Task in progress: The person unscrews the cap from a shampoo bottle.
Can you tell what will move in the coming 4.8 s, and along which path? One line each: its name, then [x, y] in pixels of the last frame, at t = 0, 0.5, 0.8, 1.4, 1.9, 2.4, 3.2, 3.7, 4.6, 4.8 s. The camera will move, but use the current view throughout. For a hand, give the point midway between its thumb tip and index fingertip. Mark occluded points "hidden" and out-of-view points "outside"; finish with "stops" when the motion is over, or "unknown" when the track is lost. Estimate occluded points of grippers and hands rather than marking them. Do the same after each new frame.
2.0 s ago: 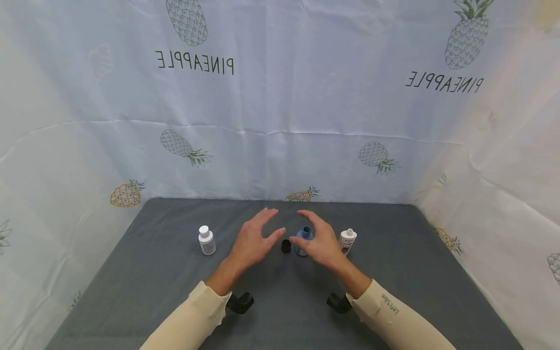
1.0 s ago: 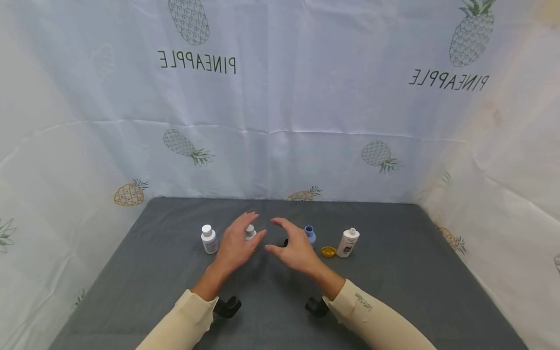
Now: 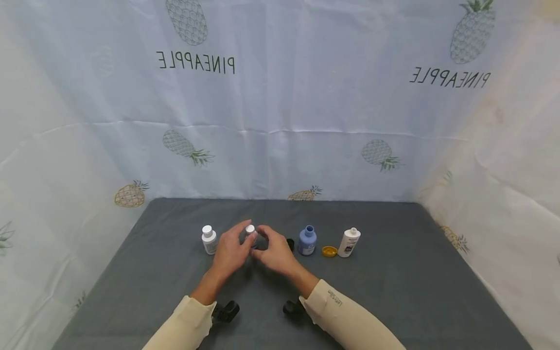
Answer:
small white bottle with blue-banded label: [251, 238] [253, 238] [254, 238] [258, 239] [265, 238] [271, 241] [277, 241] stops
white screw cap: [250, 229] [251, 230] [253, 231] [257, 227] [263, 225] [268, 226] [275, 226] stops
left hand: [251, 229] [252, 230] [254, 231] [260, 227] [268, 226] [273, 228] [279, 227] stops
right hand: [251, 241] [249, 241] [250, 241] [253, 238] [257, 240] [262, 243] [269, 243] stops

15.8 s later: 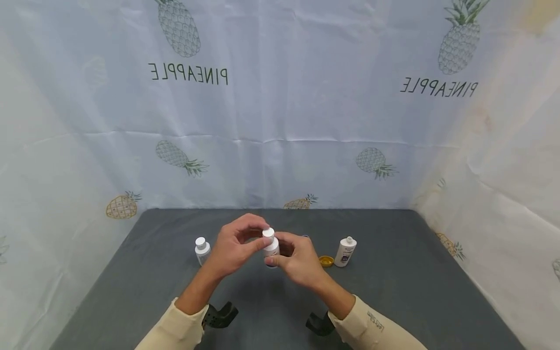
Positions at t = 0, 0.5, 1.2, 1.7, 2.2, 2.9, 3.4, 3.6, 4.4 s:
small white bottle with blue-banded label: [271, 249] [273, 248] [273, 250] [274, 248] [274, 245] [274, 244] [271, 241] [270, 239] [267, 237]
white screw cap: [269, 233] [269, 233] [267, 234] [266, 231] [257, 224] [250, 225] [247, 228] [246, 229] [246, 235]
left hand: [269, 238] [272, 237] [275, 240] [270, 238] [261, 223] [257, 228] [251, 230] [249, 229] [248, 237]
right hand: [262, 250] [264, 250] [264, 251] [265, 249] [266, 246] [266, 246] [265, 243] [264, 240] [260, 238]

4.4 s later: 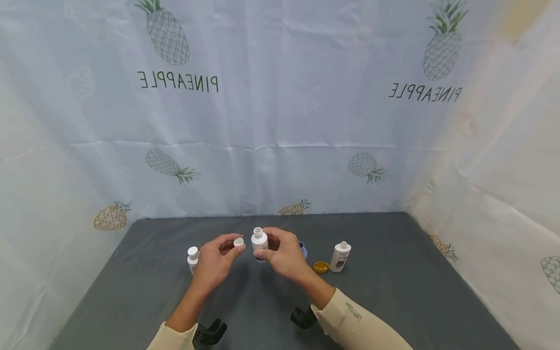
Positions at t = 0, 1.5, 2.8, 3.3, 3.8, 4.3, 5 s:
small white bottle with blue-banded label: [260, 244] [250, 245] [245, 259] stops
white screw cap: [239, 242] [234, 247] [233, 261] stops
left hand: [241, 244] [234, 249] [233, 263] [234, 265] [236, 253] [221, 242] [196, 252]
right hand: [254, 245] [245, 246] [240, 263] [242, 262] [241, 255] [234, 246] [211, 250]

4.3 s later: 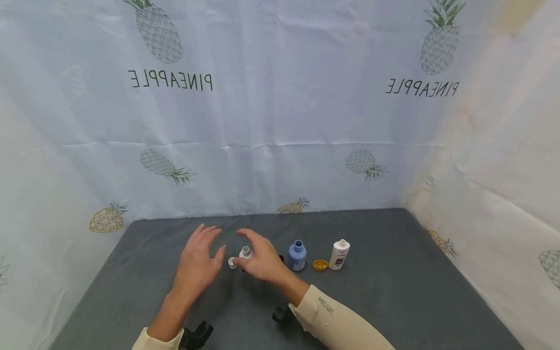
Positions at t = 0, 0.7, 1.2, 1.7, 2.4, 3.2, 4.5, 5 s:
small white capped bottle: [194, 263] [194, 263] [194, 263] [194, 260] [192, 257] [199, 246] [222, 247] [226, 244]
left hand: [219, 243] [193, 254] [192, 254] [190, 255] [188, 249] [196, 236] [220, 236] [225, 233]
right hand: [232, 247] [208, 252] [194, 261] [188, 266] [187, 264] [192, 255] [213, 255] [215, 250]

